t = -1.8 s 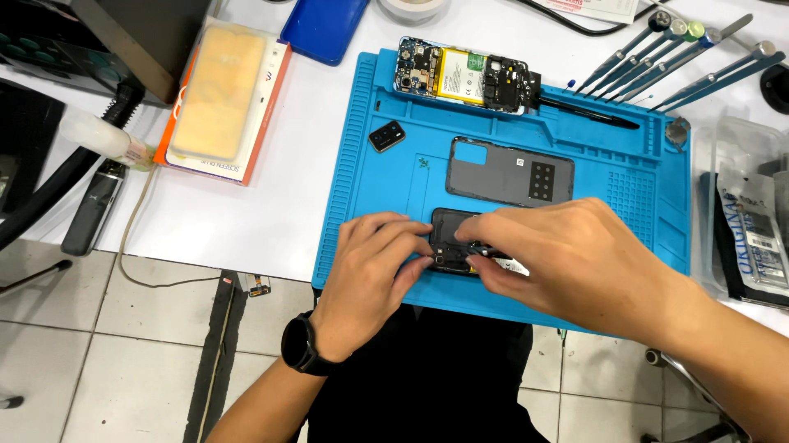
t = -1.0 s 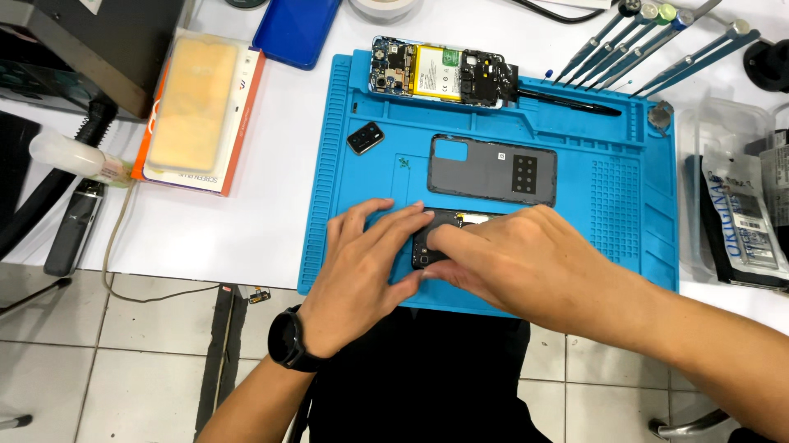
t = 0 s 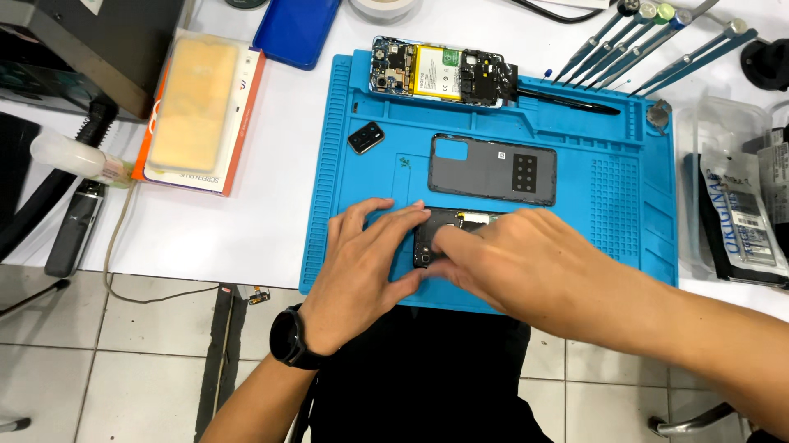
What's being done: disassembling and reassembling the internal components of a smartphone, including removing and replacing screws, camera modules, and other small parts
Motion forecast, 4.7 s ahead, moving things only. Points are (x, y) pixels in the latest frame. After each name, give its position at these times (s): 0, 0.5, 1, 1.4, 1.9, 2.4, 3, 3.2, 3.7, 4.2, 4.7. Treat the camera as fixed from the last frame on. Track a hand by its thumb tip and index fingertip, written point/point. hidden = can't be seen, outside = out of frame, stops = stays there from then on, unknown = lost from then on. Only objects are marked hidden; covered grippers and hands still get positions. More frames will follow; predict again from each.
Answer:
opened black smartphone: (473, 235) (456, 247) (467, 240) (482, 240) (484, 234) (477, 243) (481, 242) (490, 242) (492, 241) (505, 239) (485, 242)
silver precision screwdriver: hidden hidden (468, 254) (494, 252) hidden hidden (487, 257) (509, 254) (618, 214) (608, 209) (601, 210)
left hand: (426, 276)/(423, 215) (426, 274)/(425, 216) (433, 274)/(430, 243) (403, 225)/(404, 221) (441, 276)/(458, 236) (443, 273)/(446, 230) (445, 274)/(455, 240) (462, 268)/(456, 260) (408, 229)/(422, 214) (511, 264)/(523, 214) (522, 286)/(546, 212)
right hand: (430, 292)/(468, 262) (457, 267)/(452, 255) (460, 263)/(457, 249) (489, 258)/(485, 243) (463, 273)/(467, 242) (500, 273)/(447, 242) (484, 268)/(490, 255) (504, 263)/(508, 248) (600, 219)/(615, 198) (594, 211)/(597, 191) (560, 250)/(579, 203)

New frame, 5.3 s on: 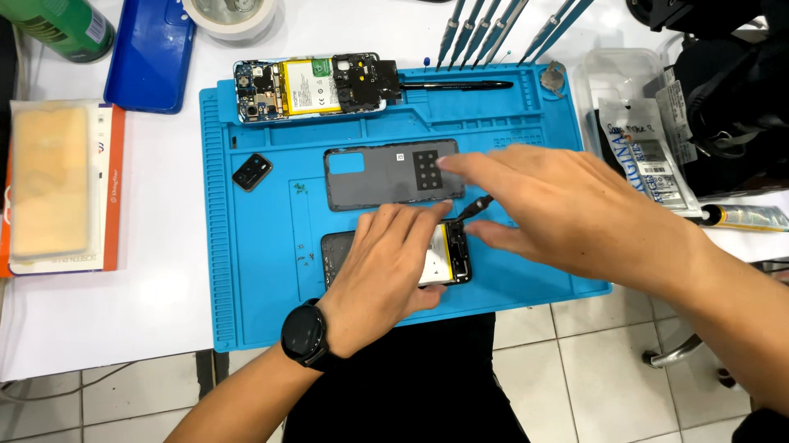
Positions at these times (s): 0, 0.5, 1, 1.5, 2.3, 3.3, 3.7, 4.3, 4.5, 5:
silver precision screwdriver: (478, 206) (489, 205) (503, 200) (486, 206) (491, 212) (518, 203) (535, 212) (521, 206) (500, 207) (493, 208)
left hand: (439, 299)/(446, 210) (449, 236)/(445, 223) (450, 211)/(450, 221) (441, 228)/(432, 232) (296, 263)/(313, 242) (455, 223)/(453, 219) (446, 202)/(444, 222) (442, 198)/(441, 217) (440, 198)/(442, 217) (444, 209)/(464, 204)
right hand: (492, 223)/(448, 174) (479, 217)/(474, 190) (488, 209)/(486, 186) (480, 201)/(473, 181) (478, 218)/(482, 202) (503, 211)/(507, 187) (524, 213)/(532, 198) (508, 208)/(515, 194) (505, 213)/(491, 189) (463, 222)/(497, 194)

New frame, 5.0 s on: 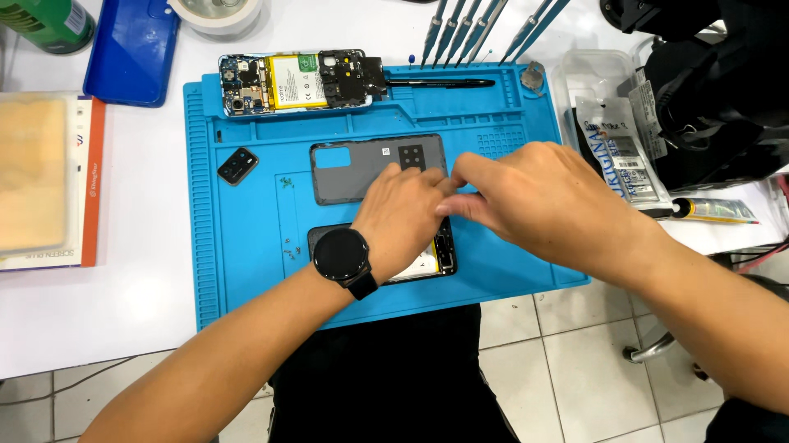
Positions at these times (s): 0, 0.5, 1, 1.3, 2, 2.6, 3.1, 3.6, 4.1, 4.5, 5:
silver precision screwdriver: (479, 200) (472, 201) (500, 200) (492, 221) (484, 222) (492, 222) (499, 218) (485, 212) (475, 215) (477, 222) (492, 221)
left hand: (432, 204)/(451, 199) (426, 200)/(431, 209) (440, 217)/(434, 218) (444, 218)/(444, 233) (292, 253)/(292, 246) (334, 248)/(345, 231) (432, 230)/(428, 240) (440, 228)/(441, 233) (318, 247)/(306, 247) (271, 261)/(295, 240) (440, 248)/(439, 224)
right hand: (450, 214)/(483, 187) (466, 202)/(465, 180) (485, 206)/(487, 188) (483, 227)/(482, 211) (479, 230)/(475, 215) (480, 247)/(471, 189) (490, 221)/(489, 206) (465, 220)/(473, 196) (474, 224)/(461, 199) (472, 224)/(468, 211) (486, 231)/(480, 204)

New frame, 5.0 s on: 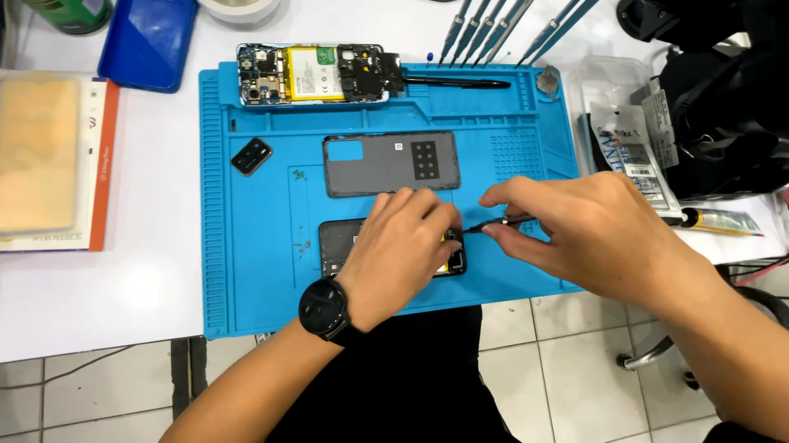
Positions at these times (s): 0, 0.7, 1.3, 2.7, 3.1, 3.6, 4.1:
silver precision screwdriver: (505, 221) (499, 241) (501, 236) (502, 243) (509, 242) (504, 264) (485, 269)
left hand: (449, 247)/(449, 223) (455, 238)/(457, 246) (292, 256)/(293, 250) (451, 260)/(449, 244) (464, 251)/(456, 244) (451, 259)/(458, 270) (451, 265)/(452, 269)
right hand: (498, 231)/(494, 204) (482, 253)/(495, 225) (495, 243)/(497, 237) (485, 255)/(495, 219) (500, 251)/(502, 228) (492, 272)/(495, 253) (477, 291)/(492, 259)

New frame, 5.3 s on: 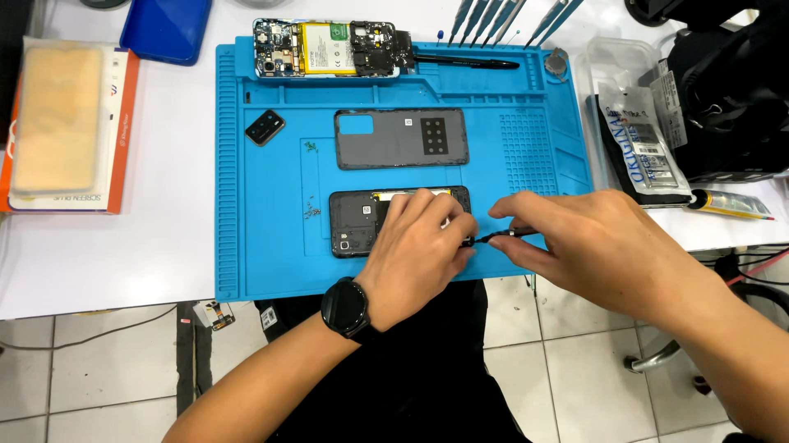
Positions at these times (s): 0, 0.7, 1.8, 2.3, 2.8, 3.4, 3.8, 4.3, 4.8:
silver precision screwdriver: (509, 233) (503, 234) (489, 242) (498, 240) (497, 237) (587, 216) (555, 178) (530, 170) (533, 180)
left hand: (467, 250)/(465, 230) (457, 231)/(452, 239) (304, 209)/(317, 197) (444, 262)/(447, 242) (451, 252)/(457, 236) (452, 231)/(453, 241) (452, 235)/(460, 235) (317, 213)/(325, 186) (356, 262)/(345, 187)
right hand: (501, 250)/(501, 213) (495, 242)/(494, 218) (480, 258)/(488, 225) (495, 243)/(495, 232) (505, 260)/(477, 205) (573, 228)/(580, 214) (555, 177)/(554, 162) (528, 177)/(532, 161) (457, 211)/(446, 188)

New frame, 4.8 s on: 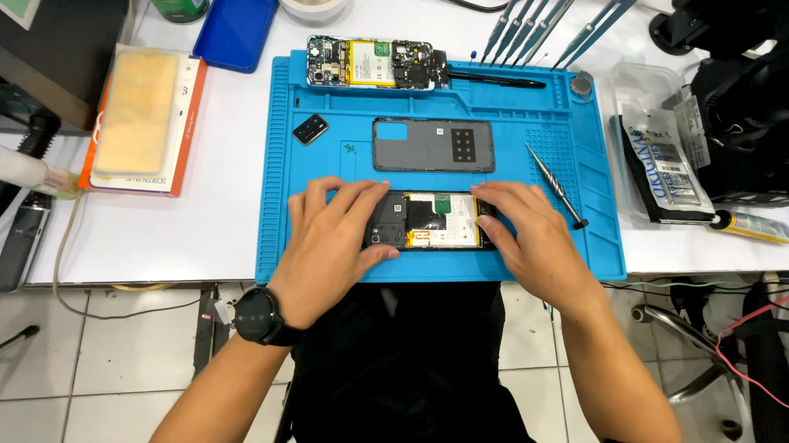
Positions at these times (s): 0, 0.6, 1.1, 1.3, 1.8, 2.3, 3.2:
opened black smartphone: (429, 221) (428, 218) (422, 221) (422, 221) (429, 220) (430, 220) (438, 238)
silver precision screwdriver: (557, 187) (548, 179) (447, 196) (443, 198) (449, 199) (553, 178) (553, 196)
left hand: (386, 256)/(381, 185) (394, 256)/(383, 181) (383, 221)/(388, 188) (384, 213)/(388, 187) (405, 212)/(402, 199) (349, 196)/(361, 193) (396, 243)/(391, 231)
right hand: (483, 214)/(474, 192) (550, 190)/(558, 191) (457, 205)/(456, 195) (457, 205)/(456, 193) (465, 201)/(460, 195) (553, 181)/(564, 175) (509, 136)/(498, 142)

